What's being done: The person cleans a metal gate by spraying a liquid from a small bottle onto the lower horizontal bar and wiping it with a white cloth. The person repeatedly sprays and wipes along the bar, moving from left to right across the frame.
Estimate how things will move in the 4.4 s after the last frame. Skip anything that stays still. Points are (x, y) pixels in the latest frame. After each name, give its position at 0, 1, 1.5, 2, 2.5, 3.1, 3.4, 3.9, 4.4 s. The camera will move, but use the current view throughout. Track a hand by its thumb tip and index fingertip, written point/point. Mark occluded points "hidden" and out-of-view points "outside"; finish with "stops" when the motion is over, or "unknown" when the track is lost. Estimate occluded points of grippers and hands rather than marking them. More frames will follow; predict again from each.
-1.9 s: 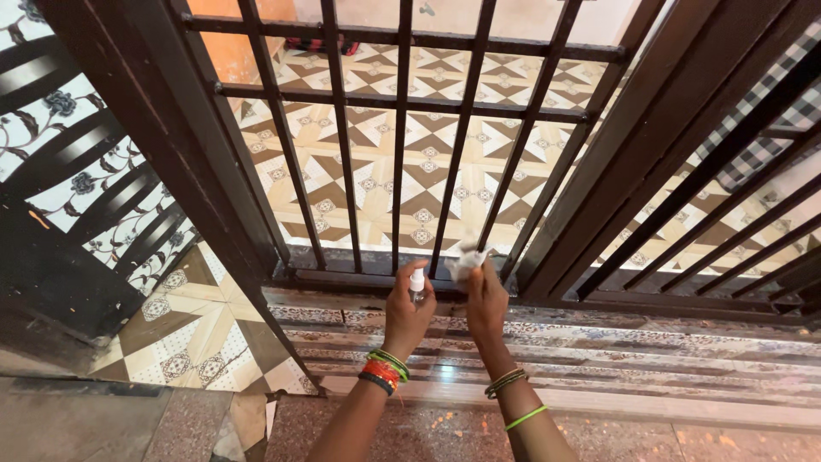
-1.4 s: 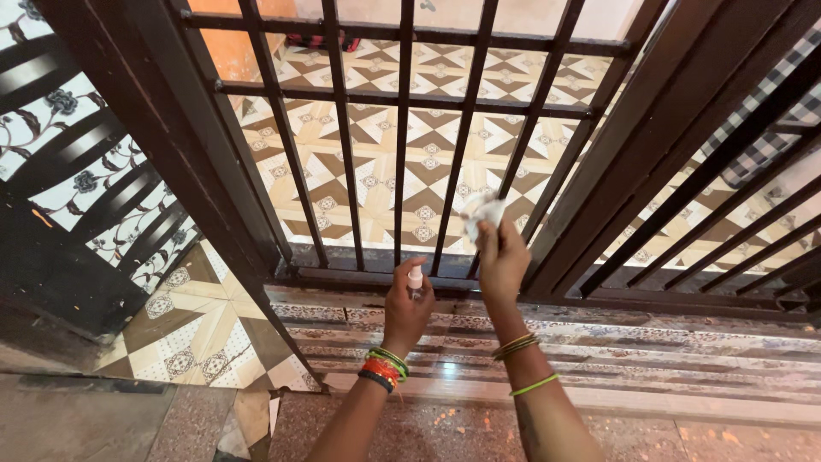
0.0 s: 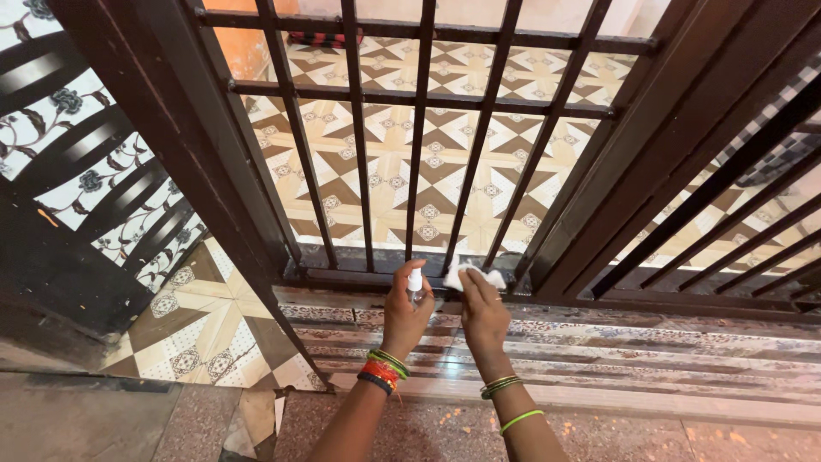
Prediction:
small clear spray bottle with white cap: (416, 286) (405, 283) (400, 285) (395, 286) (381, 289) (375, 289) (380, 290) stops
white cloth: (470, 273) (445, 267) (464, 168) (447, 272) (407, 260) (408, 230) (403, 257) (411, 188) (415, 275)
left hand: (432, 292)/(422, 262) (421, 289)/(410, 260) (417, 291)/(406, 260) (411, 292)/(400, 263) (400, 296)/(389, 266) (394, 295)/(381, 265) (397, 294)/(385, 265) (398, 301)/(386, 270) (398, 303)/(386, 272)
right hand: (467, 293)/(463, 273) (447, 268)/(448, 261) (468, 179)/(468, 179) (448, 281)/(451, 273) (414, 265)/(413, 251) (413, 237)/(418, 237) (410, 267)/(412, 256) (416, 200)/(417, 200) (427, 308)/(419, 266)

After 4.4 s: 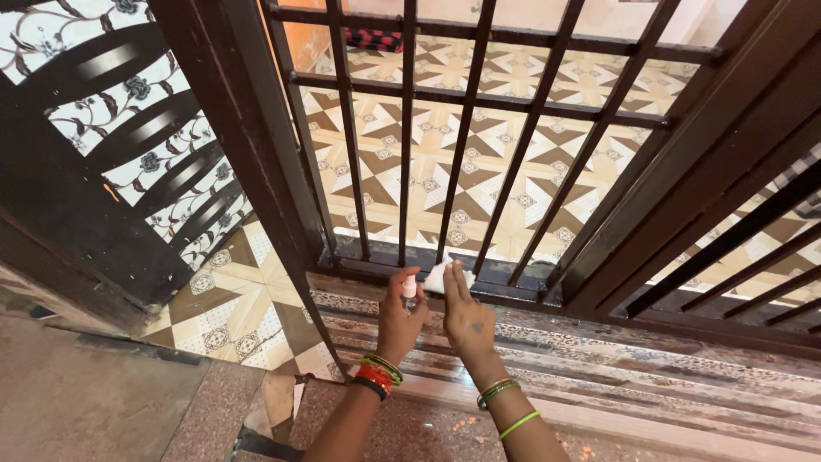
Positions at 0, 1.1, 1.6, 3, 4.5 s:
small clear spray bottle with white cap: (409, 293) (416, 299) (407, 307) (372, 288) (376, 280)
white cloth: (445, 276) (444, 273) (429, 270) (419, 262) (412, 223)
left hand: (426, 302)/(417, 270) (433, 307)/(424, 278) (421, 308)/(410, 283) (389, 295)/(379, 265) (395, 279)/(383, 257)
right hand: (455, 310)/(450, 267) (440, 303)/(446, 262) (441, 281)/(439, 269) (424, 268)/(427, 260) (417, 235)/(414, 225)

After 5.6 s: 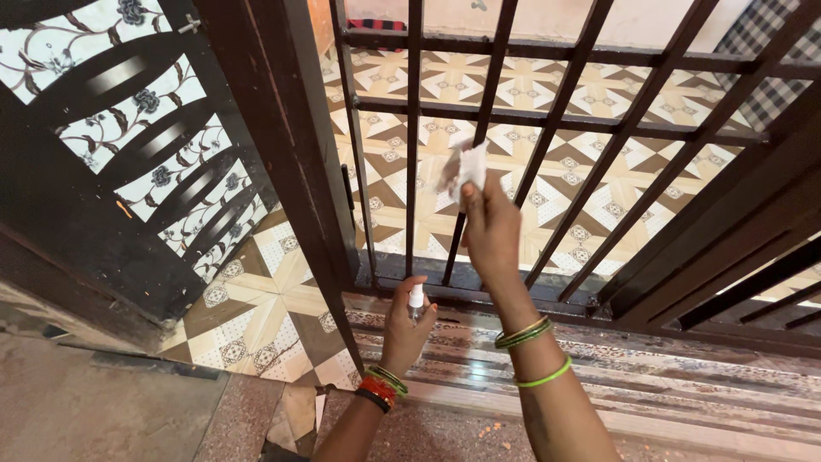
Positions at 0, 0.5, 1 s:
white cloth: (466, 168) (446, 259) (468, 182)
right hand: (470, 188)/(466, 188) (448, 268)/(451, 263) (463, 201)/(459, 191)

